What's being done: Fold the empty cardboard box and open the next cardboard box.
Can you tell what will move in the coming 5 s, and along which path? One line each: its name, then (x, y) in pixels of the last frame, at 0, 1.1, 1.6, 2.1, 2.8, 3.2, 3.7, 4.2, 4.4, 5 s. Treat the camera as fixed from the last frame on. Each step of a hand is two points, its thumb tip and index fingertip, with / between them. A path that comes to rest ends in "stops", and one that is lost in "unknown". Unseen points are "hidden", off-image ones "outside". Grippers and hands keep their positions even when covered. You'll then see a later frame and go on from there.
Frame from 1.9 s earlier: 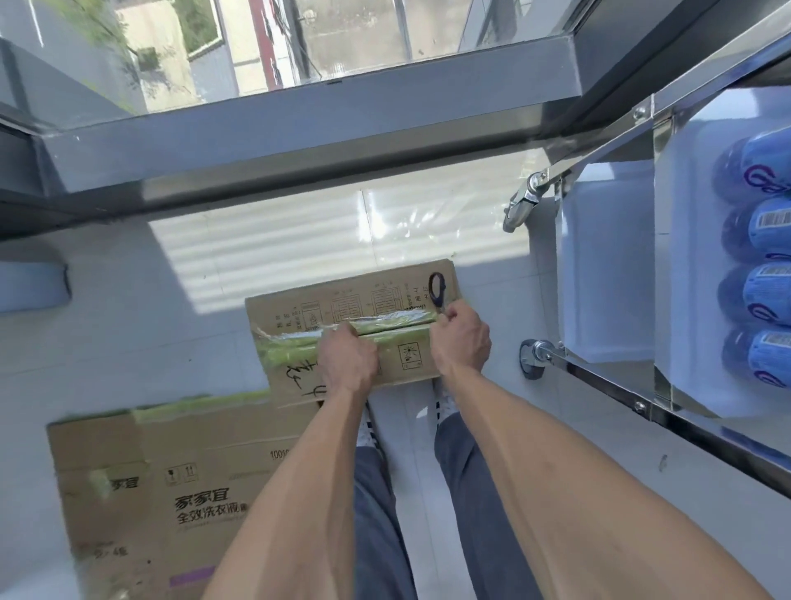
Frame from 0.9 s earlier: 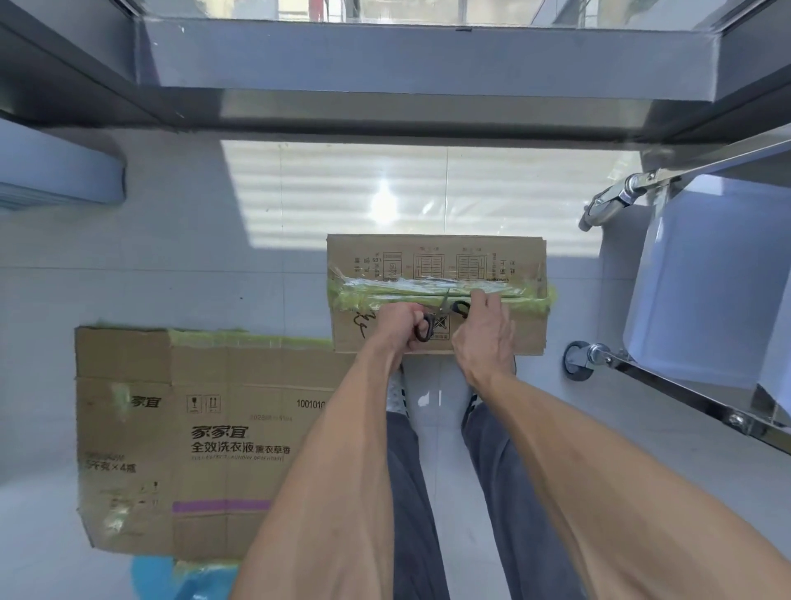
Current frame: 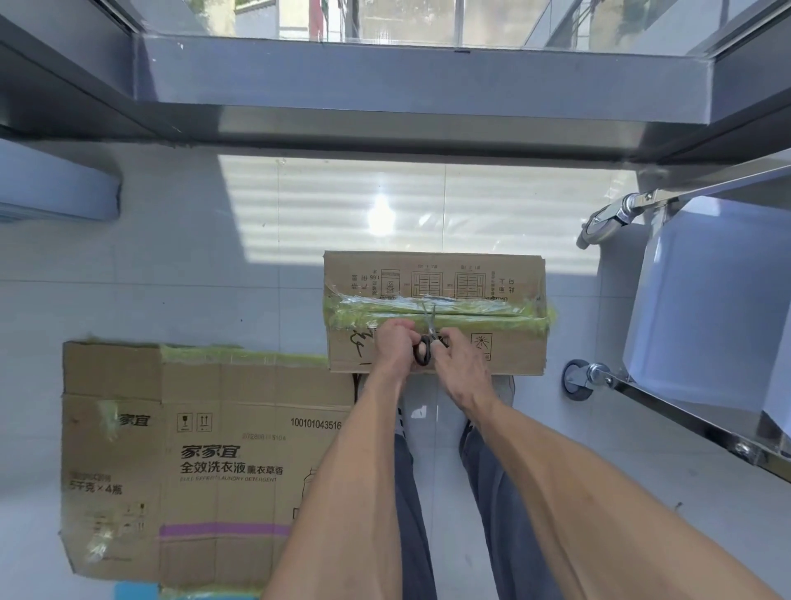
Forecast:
taped brown cardboard box: (435, 313) (443, 310) (427, 260) (399, 255) (421, 275) (420, 277) (423, 278) (427, 266) stops
black-handled scissors: (431, 336) (507, 378) (480, 309) (516, 318) (515, 302) (525, 303) (532, 308) (525, 289) (522, 283) (516, 274)
left hand: (412, 346)/(419, 334) (450, 322)/(473, 244) (422, 261)/(379, 226) (394, 246)/(351, 295) (423, 271)/(441, 237) (434, 272)/(443, 214) (459, 280)/(455, 216) (467, 258)/(454, 213) (463, 262)/(454, 230) (451, 262)/(451, 236)
right hand: (440, 342)/(436, 333) (492, 378)/(501, 381) (470, 320)/(475, 311) (509, 327)/(518, 323) (512, 316)/(518, 309) (520, 331)/(528, 314) (515, 334)/(530, 318) (523, 319)/(525, 301) (520, 312)/(524, 292) (511, 303)/(525, 280)

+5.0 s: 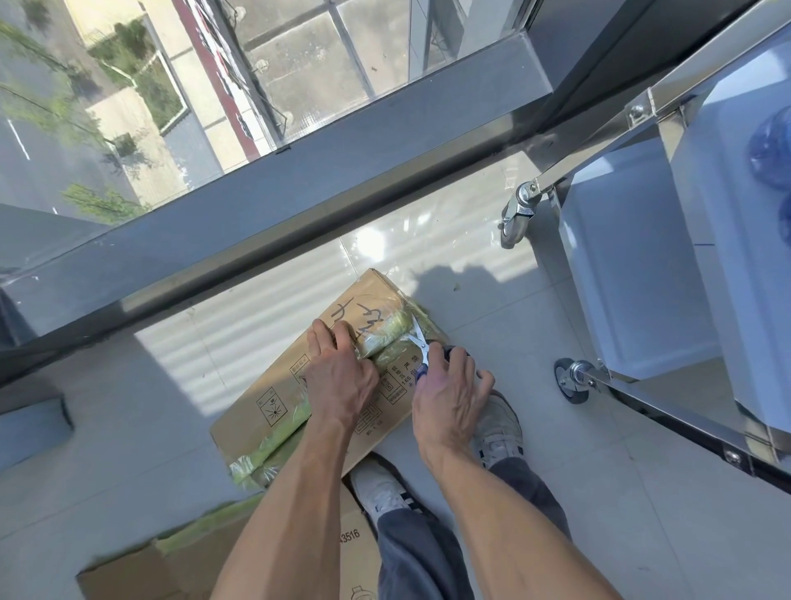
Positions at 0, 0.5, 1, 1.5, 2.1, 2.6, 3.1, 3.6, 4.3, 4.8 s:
taped brown cardboard box: (331, 384) (334, 387) (327, 386) (331, 383) (333, 394) (347, 402) (346, 394) (352, 390) (357, 387) (349, 385)
black-handled scissors: (424, 349) (434, 369) (421, 337) (424, 356) (465, 379) (486, 358) (475, 348) (468, 341) (475, 355) (446, 340)
left hand: (356, 366)/(346, 338) (353, 368)/(346, 335) (353, 369)/(348, 339) (350, 365)/(344, 343) (392, 395)/(367, 377) (381, 381)/(376, 394) (368, 380)/(364, 391) (363, 381)/(378, 395) (370, 376)/(376, 388) (367, 376)/(371, 384)
right hand: (432, 381)/(434, 352) (442, 398)/(443, 382) (444, 366)/(433, 335) (437, 386)/(433, 359) (473, 411)/(473, 389) (510, 392)/(497, 358) (499, 374)/(481, 348) (500, 366)/(477, 343) (495, 379)/(488, 364) (475, 352)/(457, 339)

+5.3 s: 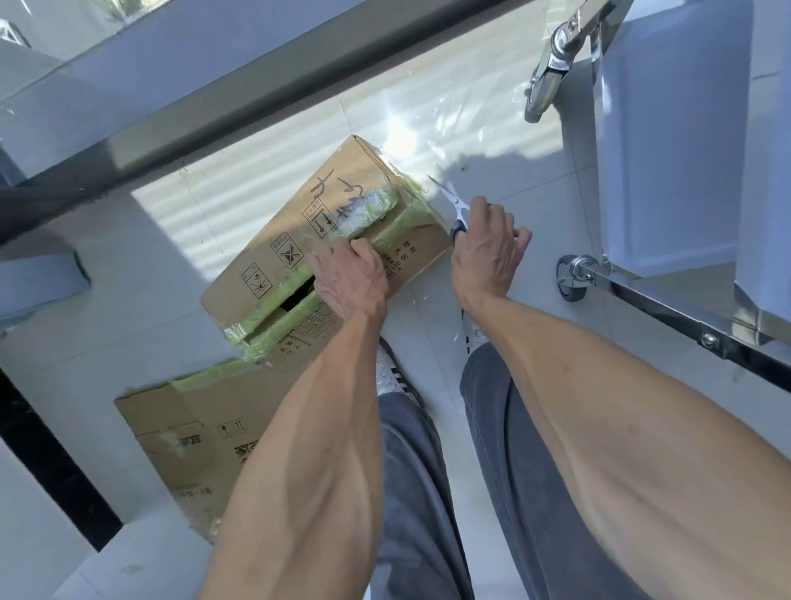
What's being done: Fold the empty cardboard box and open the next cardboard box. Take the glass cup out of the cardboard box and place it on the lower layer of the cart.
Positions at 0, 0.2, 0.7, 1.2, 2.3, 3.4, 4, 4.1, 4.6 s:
taped brown cardboard box: (325, 254) (324, 261) (336, 273) (340, 274) (318, 261) (301, 265) (311, 225) (311, 225) (300, 260)
black-handled scissors: (457, 208) (474, 223) (404, 295) (346, 324) (286, 253) (184, 157) (226, 23) (218, 21) (194, 48)
left hand: (348, 246)/(356, 260) (358, 256)/(362, 277) (393, 386)/(398, 384) (313, 353)/(318, 354) (238, 275)/(223, 254) (202, 166)/(197, 170) (220, 37)/(234, 54) (214, 51)/(236, 74) (275, 254)/(283, 264)
right hand: (480, 230)/(472, 213) (492, 245)/(496, 224) (424, 288)/(436, 277) (371, 325)/(378, 323) (324, 260)/(324, 260) (282, 179)/(266, 150) (308, 61)/(299, 28) (304, 80)/(298, 54) (335, 272)/(338, 267)

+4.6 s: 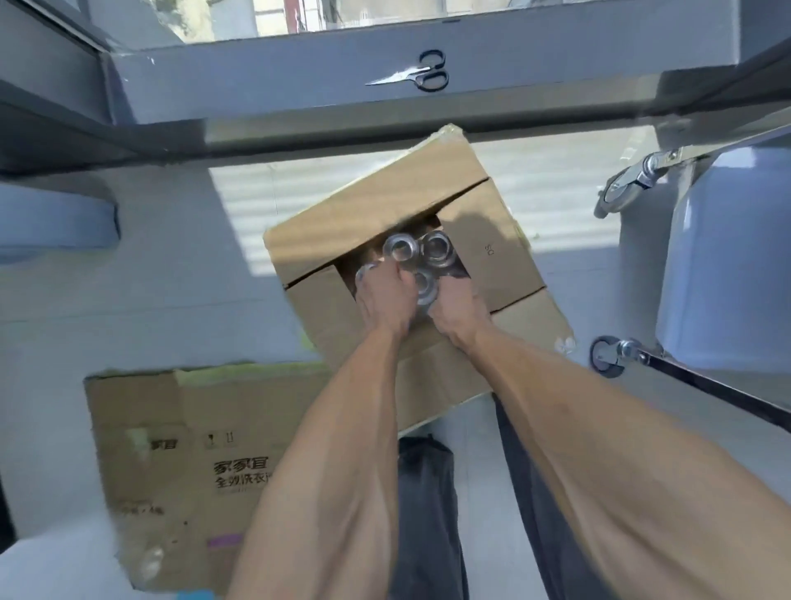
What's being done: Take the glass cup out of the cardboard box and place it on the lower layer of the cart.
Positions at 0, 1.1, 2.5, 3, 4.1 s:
taped brown cardboard box: (408, 278) (411, 281) (429, 299) (468, 346) (490, 454)
left hand: (398, 266)/(399, 278) (347, 351)/(302, 335) (423, 380)/(436, 382) (441, 424)/(451, 425) (512, 533)/(522, 536)
right hand: (443, 297)/(441, 294) (482, 298)/(513, 260) (496, 358)/(484, 364) (512, 420)/(498, 417) (565, 504)/(555, 506)

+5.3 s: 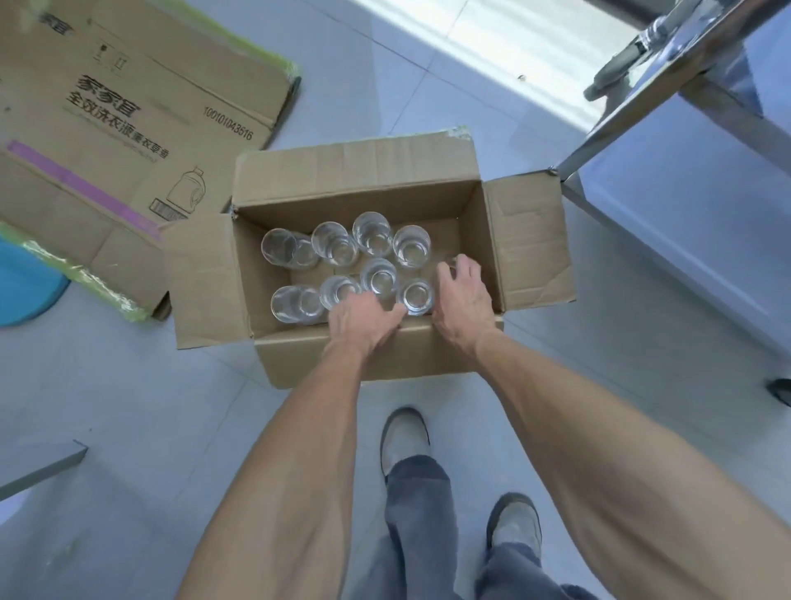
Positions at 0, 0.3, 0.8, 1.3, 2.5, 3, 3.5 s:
clear tall glass cup: (417, 297) (420, 296) (423, 291) (442, 266) (748, 184) (746, 176) (716, 160)
clear tall glass cup: (455, 270) (459, 271) (457, 285) (516, 285) outside (789, 205) (766, 189)
left hand: (395, 309)/(374, 325) (435, 307)/(397, 298) (434, 303)/(407, 284) (465, 283)/(421, 254) (790, 185)/(776, 141) (764, 192)/(756, 139) (728, 172)/(726, 133)
right hand: (443, 305)/(442, 279) (455, 289)/(455, 252) (444, 302)/(460, 271) (508, 290)/(533, 267) outside (776, 195)/outside (762, 175)/outside

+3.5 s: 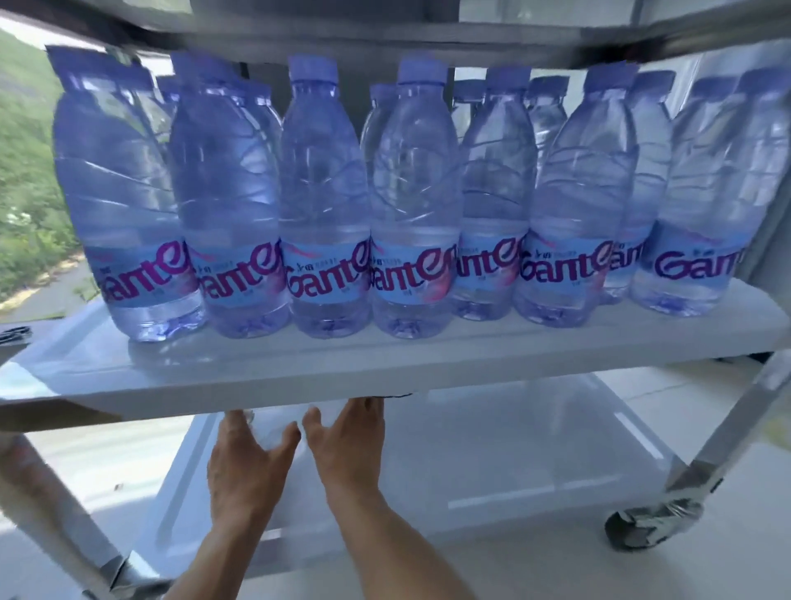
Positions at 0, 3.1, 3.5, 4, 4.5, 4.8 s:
clear tall glass cup: (272, 427) hidden (256, 355) (257, 353) (256, 348) (249, 374)
clear tall glass cup: (331, 414) hidden (307, 358) (306, 358) (305, 354) (295, 378)

